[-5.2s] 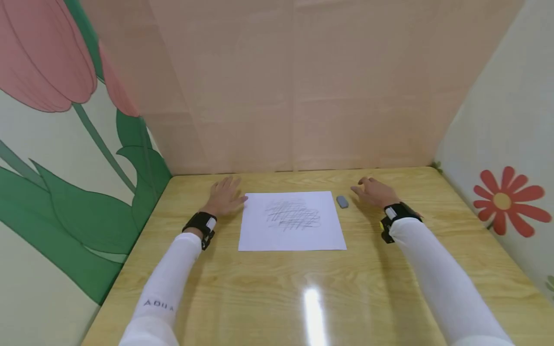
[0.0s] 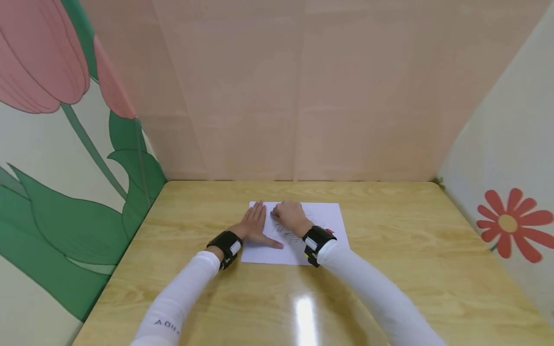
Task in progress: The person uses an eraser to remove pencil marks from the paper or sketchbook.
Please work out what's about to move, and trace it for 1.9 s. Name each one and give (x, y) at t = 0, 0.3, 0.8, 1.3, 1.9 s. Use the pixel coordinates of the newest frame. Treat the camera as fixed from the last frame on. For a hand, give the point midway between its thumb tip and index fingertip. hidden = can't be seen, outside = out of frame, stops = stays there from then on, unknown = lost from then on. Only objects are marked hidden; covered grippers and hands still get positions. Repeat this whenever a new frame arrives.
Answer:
small gray eraser: hidden (274, 216) (271, 224) (272, 229) (273, 231)

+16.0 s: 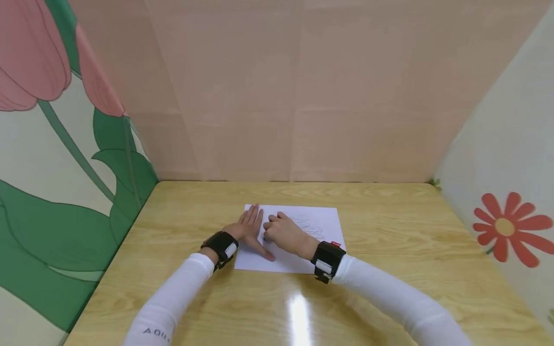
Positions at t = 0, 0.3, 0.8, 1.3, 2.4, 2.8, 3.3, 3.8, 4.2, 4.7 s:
small gray eraser: (267, 238) (266, 239) (271, 245) (274, 245) (271, 247) (273, 246) (277, 244) (270, 241) (275, 242) (277, 241)

